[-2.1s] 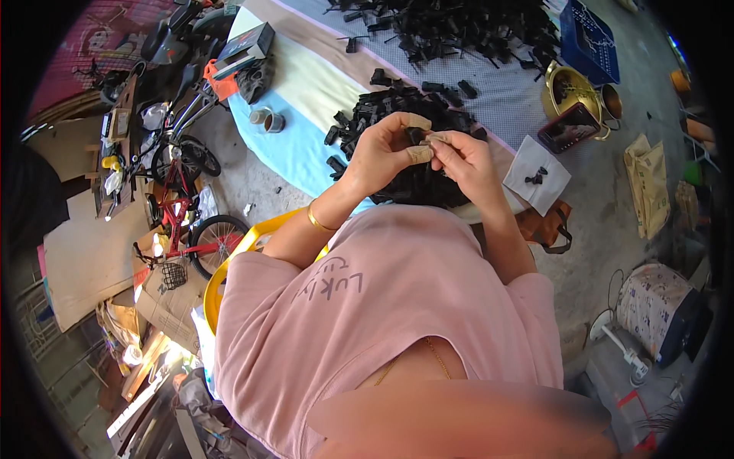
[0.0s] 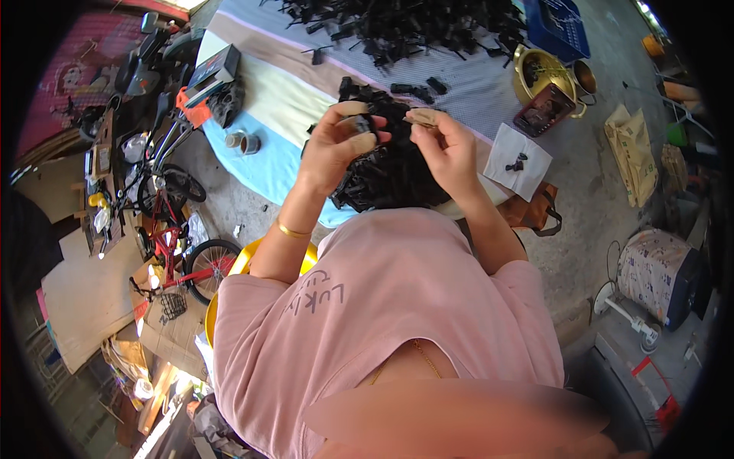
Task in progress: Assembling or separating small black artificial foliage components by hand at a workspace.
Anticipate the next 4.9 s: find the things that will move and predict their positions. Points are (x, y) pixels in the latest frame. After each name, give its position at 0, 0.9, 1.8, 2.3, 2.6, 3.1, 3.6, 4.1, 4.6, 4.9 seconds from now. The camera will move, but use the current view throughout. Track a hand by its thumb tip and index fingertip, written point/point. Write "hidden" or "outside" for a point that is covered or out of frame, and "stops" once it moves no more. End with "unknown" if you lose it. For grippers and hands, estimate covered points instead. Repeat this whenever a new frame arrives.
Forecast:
small black plastic piece: (364, 124) (380, 140) (396, 152) (386, 148) (383, 160) hidden hidden hidden hidden hidden
small black plastic piece: hidden hidden hidden hidden hidden hidden (384, 114) (367, 121) (376, 135) (375, 141)
bunch of thin metal pins: hidden hidden hidden hidden hidden (398, 109) (426, 150) hidden hidden hidden
left hand: (373, 139)/(368, 110) (389, 153)/(377, 118) (394, 170)/(392, 160) (393, 159)/(389, 139) (384, 164)/(382, 149) (373, 153)/(367, 124) (393, 136)/(375, 85) (381, 135)/(369, 99) (386, 148)/(382, 119) (383, 151)/(382, 132)
right hand: (415, 128)/(409, 117) (399, 141)/(396, 135) (408, 149)/(403, 143) (401, 150)/(399, 156) (393, 157)/(392, 163) (394, 114)/(400, 102) (397, 113)/(392, 105) (393, 127)/(385, 124) (389, 139)/(381, 138) (389, 144)/(382, 146)

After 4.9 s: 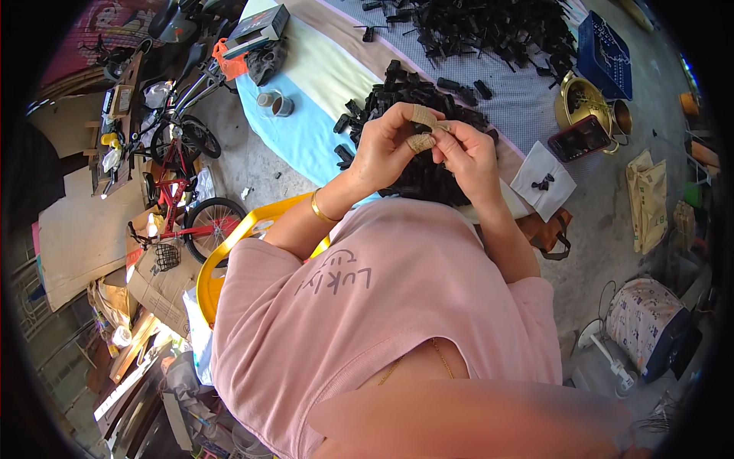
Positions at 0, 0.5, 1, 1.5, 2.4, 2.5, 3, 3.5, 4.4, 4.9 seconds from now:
small black plastic piece: (422, 129) (422, 132) (447, 164) (446, 178) (431, 155) (429, 152) hidden hidden hidden hidden
bunch of thin metal pins: hidden hidden hidden hidden hidden hidden (484, 126) hidden hidden (454, 175)
left hand: (428, 140)/(431, 120) (427, 141)/(425, 101) (422, 172)/(434, 138) (435, 182)/(435, 175) (430, 158)/(437, 143) (429, 155)/(435, 138) (424, 142)/(431, 118) (437, 145)/(448, 101) (442, 140)/(442, 111) (444, 156)/(446, 125)
right hand: (435, 134)/(427, 134) (431, 137)/(436, 123) (459, 169)/(459, 154) (455, 183)/(453, 168) (438, 155)/(434, 158) (443, 152)/(440, 149) (479, 129)/(485, 126) (470, 127)/(473, 126) (462, 139)/(450, 134) (452, 148)/(445, 148)

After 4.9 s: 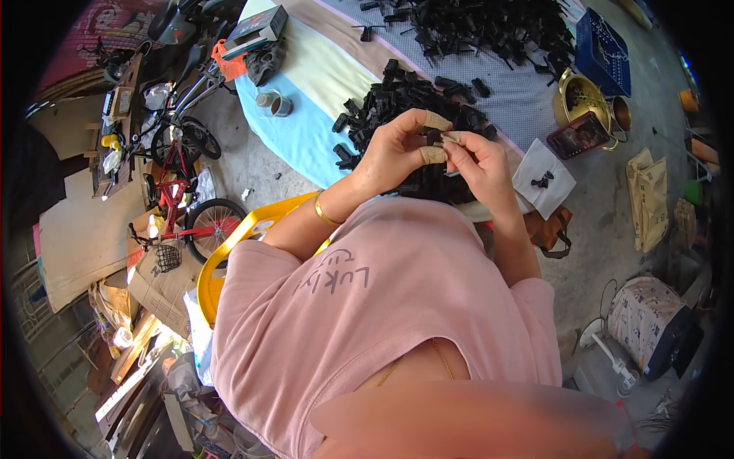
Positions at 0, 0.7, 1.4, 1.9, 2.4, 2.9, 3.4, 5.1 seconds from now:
bunch of thin metal pins: (452, 172) (451, 163) (449, 154) hidden hidden hidden hidden hidden
left hand: (442, 153)/(442, 122) (447, 161)/(441, 140) (439, 163)/(444, 140) (435, 152)/(437, 140) (429, 146)/(441, 125) (419, 149)/(431, 136) (437, 156)/(446, 110) (422, 150)/(425, 135)
right hand: (449, 145)/(442, 145) (452, 150)/(446, 154) (450, 157)/(443, 159) (441, 147)/(433, 147) (456, 145)/(450, 138) (436, 158)/(440, 149) (445, 143)/(450, 133) (442, 145)/(439, 146)

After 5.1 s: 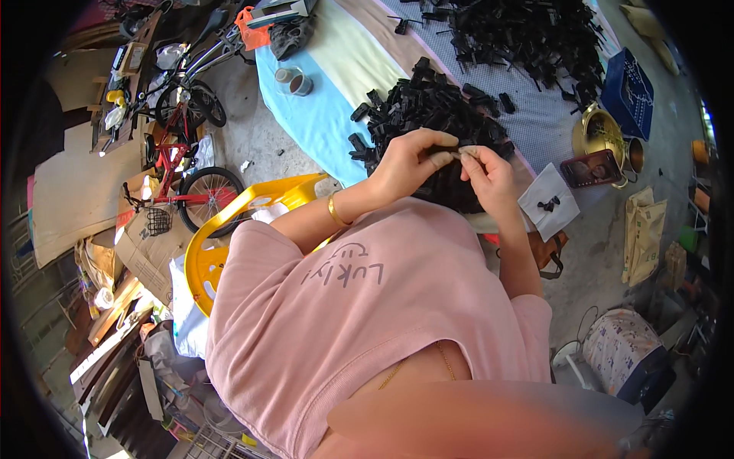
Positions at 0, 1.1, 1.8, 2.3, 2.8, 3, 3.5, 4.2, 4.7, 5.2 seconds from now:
small black plastic piece: (445, 149) (362, 104) (437, 118) (435, 122) (391, 86) (373, 74) stops
small black plastic piece: hidden hidden hidden hidden (433, 108) (463, 138) (464, 141) (453, 147) (459, 157) (453, 152)
bunch of thin metal pins: hidden (482, 72) (473, 161) (469, 164) (476, 165) (463, 167) (461, 174) (460, 186) hidden hidden
left hand: (444, 158)/(449, 143) (353, 107)/(356, 96) (432, 125)/(442, 112) (438, 124)/(448, 102) (444, 123)/(440, 86) (459, 151)/(467, 108) (458, 146)/(461, 123) (453, 152)/(458, 135) (454, 147)/(470, 130) (459, 170)/(465, 141)
right hand: (464, 156)/(460, 155) (477, 73)/(484, 70) (463, 162)/(467, 158) (459, 165)/(463, 164) (465, 163)/(468, 163) (455, 168)/(460, 167) (480, 154)/(474, 148) (464, 149)/(455, 153) (469, 180)/(479, 172) (470, 162)/(464, 154)

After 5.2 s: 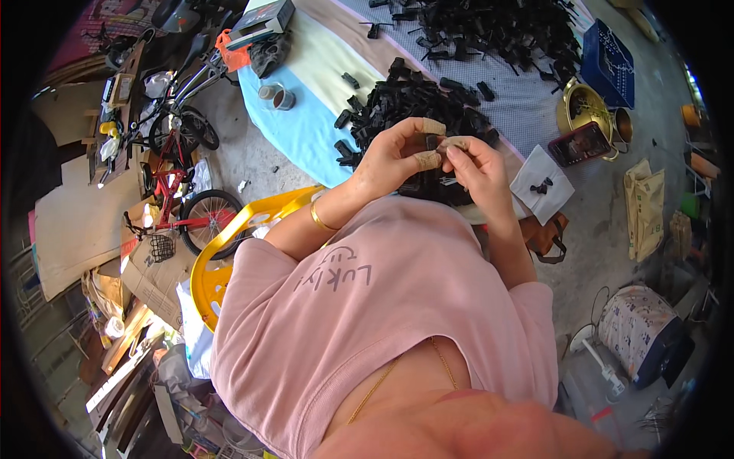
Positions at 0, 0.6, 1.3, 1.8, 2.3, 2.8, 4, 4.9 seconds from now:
small black plastic piece: hidden hidden (436, 58) (435, 115) (423, 119) (422, 125) (451, 165) (428, 137)
left hand: (438, 160)/(442, 131) (434, 154)/(432, 139) (426, 150)/(427, 116) (420, 106)/(439, 115) (429, 139)/(430, 110) (431, 141)/(431, 113) (436, 180)/(447, 161) (431, 145)/(430, 128)
right hand: (449, 151)/(442, 145) (439, 150)/(431, 152) (446, 66)/(446, 57) (450, 117)/(447, 100) (464, 133)/(461, 117) (437, 132)/(427, 129) (465, 159)/(458, 151) (440, 137)/(438, 143)

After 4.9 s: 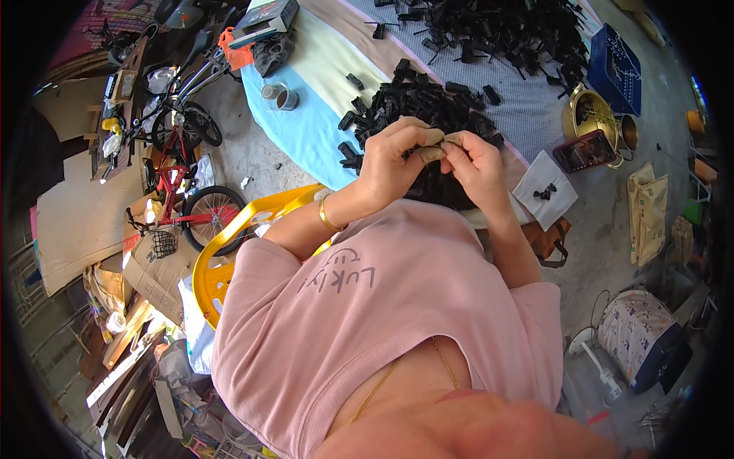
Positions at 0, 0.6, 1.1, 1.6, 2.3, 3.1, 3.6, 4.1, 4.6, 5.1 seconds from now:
small black plastic piece: (492, 94) (473, 85) (456, 78) (451, 126) (439, 124) (430, 112) (449, 139) (432, 138) (432, 142) (398, 112)
bunch of thin metal pins: hidden hidden hidden (457, 134) hidden hidden hidden hidden hidden (471, 163)
left hand: (436, 153)/(435, 136) (434, 158)/(437, 126) (419, 103)/(424, 93) (440, 123)/(442, 92) (445, 137)/(437, 113) (433, 125)/(433, 107) (443, 149)/(453, 128) (440, 152)/(440, 125) (438, 155)/(439, 133) (407, 128)/(402, 103)
right hand: (446, 145)/(443, 150) (455, 54)/(477, 54) (461, 103)/(468, 90) (455, 143)/(461, 118) (460, 133)/(456, 129) (450, 139)/(454, 128) (450, 146)/(462, 142) (450, 146)/(441, 143) (446, 151)/(438, 148) (470, 127)/(466, 119)

